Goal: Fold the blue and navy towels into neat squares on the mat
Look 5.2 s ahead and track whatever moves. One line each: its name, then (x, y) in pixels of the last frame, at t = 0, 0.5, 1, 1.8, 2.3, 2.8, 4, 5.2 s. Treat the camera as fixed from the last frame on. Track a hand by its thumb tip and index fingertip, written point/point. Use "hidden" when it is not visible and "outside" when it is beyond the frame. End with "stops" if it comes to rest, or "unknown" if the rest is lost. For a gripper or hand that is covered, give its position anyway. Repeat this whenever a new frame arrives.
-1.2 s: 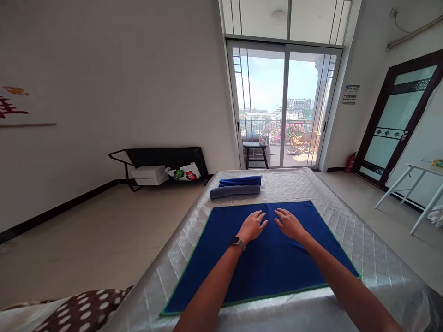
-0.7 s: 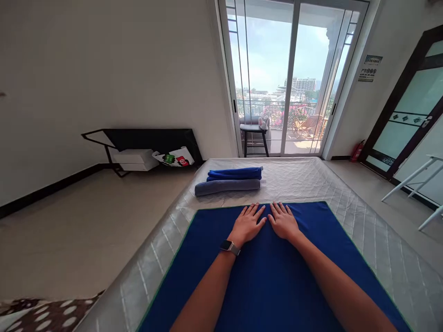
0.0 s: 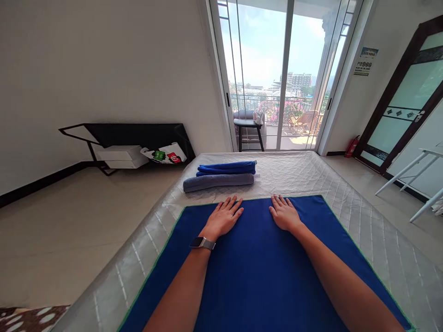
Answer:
left hand: (241, 210)/(242, 199) (207, 210)/(208, 199) (211, 208)/(210, 198) stops
right hand: (269, 206)/(270, 195) (306, 198)/(309, 190) (305, 196)/(308, 186) (289, 204)/(290, 194) (306, 199)/(310, 190) (251, 209)/(254, 195) (314, 201)/(318, 193) (311, 199)/(311, 188)

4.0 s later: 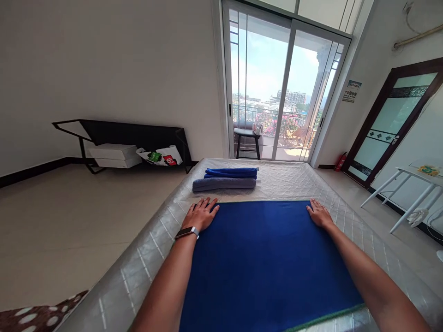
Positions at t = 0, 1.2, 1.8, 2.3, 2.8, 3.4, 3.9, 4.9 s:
right hand: (307, 205)/(311, 199) (304, 203)/(305, 194) (257, 215)/(261, 205) (301, 205)/(304, 198) (290, 204)/(291, 194) (288, 212)/(290, 205) (306, 204)/(305, 198) (318, 221)/(322, 212)

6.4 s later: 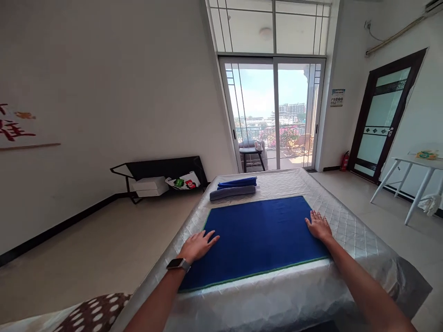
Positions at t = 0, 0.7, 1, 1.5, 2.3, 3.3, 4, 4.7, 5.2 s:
blue towel with green trim: (260, 236) (260, 240) (261, 240) (261, 244) (256, 241) (259, 243) (260, 235) (266, 228) (261, 219)
left hand: (218, 236)/(214, 229) (218, 231)/(218, 224) (230, 214)/(227, 208) (227, 214)/(222, 208) (223, 216)/(218, 209) (221, 218)/(218, 210) (219, 215)/(218, 210) (304, 199)/(300, 196) (297, 193)/(297, 196)
right hand: (306, 217)/(311, 210) (306, 218)/(311, 211) (306, 218)/(311, 211) (311, 218)/(314, 211) (267, 206)/(270, 200) (297, 201)/(300, 196) (337, 238)/(339, 243) (331, 248)/(332, 253) (317, 234)/(318, 240)

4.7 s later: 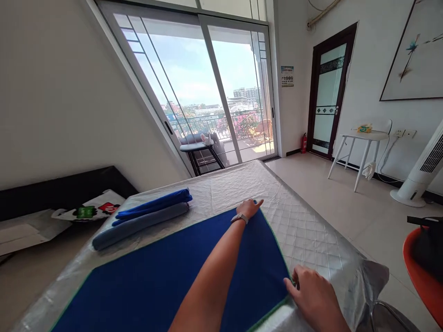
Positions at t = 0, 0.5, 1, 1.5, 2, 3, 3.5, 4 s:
blue towel with green trim: (190, 281) (176, 272) (142, 306) (119, 324) outside outside outside outside
left hand: (257, 203)/(253, 200) (249, 197)/(249, 201) (167, 210)/(165, 218) (71, 267)/(70, 277) outside outside outside unknown
right hand: (289, 278)/(291, 288) (263, 277)/(267, 286) outside outside outside outside outside outside

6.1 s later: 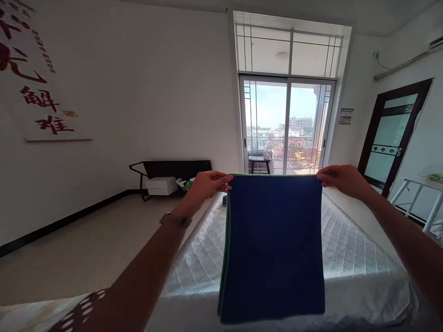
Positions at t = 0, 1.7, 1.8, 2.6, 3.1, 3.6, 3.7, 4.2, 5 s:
blue towel with green trim: (274, 247) (262, 241) (261, 241) (266, 245) (265, 241) (263, 240) (261, 238) stops
right hand: (313, 174)/(316, 177) (301, 271)/(298, 274) (294, 260)/(294, 265) (281, 229)/(282, 222) (275, 210)/(277, 206) stops

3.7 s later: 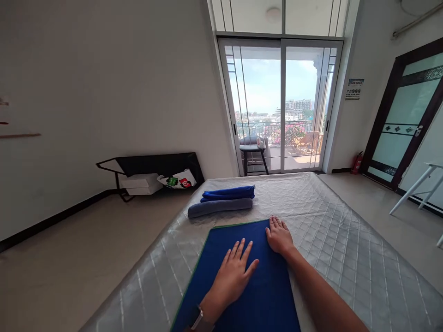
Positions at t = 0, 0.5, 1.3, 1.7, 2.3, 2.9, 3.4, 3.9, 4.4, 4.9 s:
left hand: (256, 260)/(253, 242) (249, 234)/(252, 224) (214, 227)/(218, 227) (214, 225)/(215, 227) (213, 224)/(217, 225) (215, 223)/(215, 227) (214, 224)/(216, 225) (214, 223)/(216, 223) (235, 235)/(236, 223) (234, 236)/(234, 223)
right hand: (266, 227)/(270, 217) (267, 228)/(269, 217) (268, 228)/(271, 217) (270, 227)/(271, 217) (274, 218)/(274, 218) (274, 215)/(274, 215) (273, 216)/(273, 214) (274, 215)/(273, 214) (262, 224)/(266, 215) (262, 224)/(266, 214)

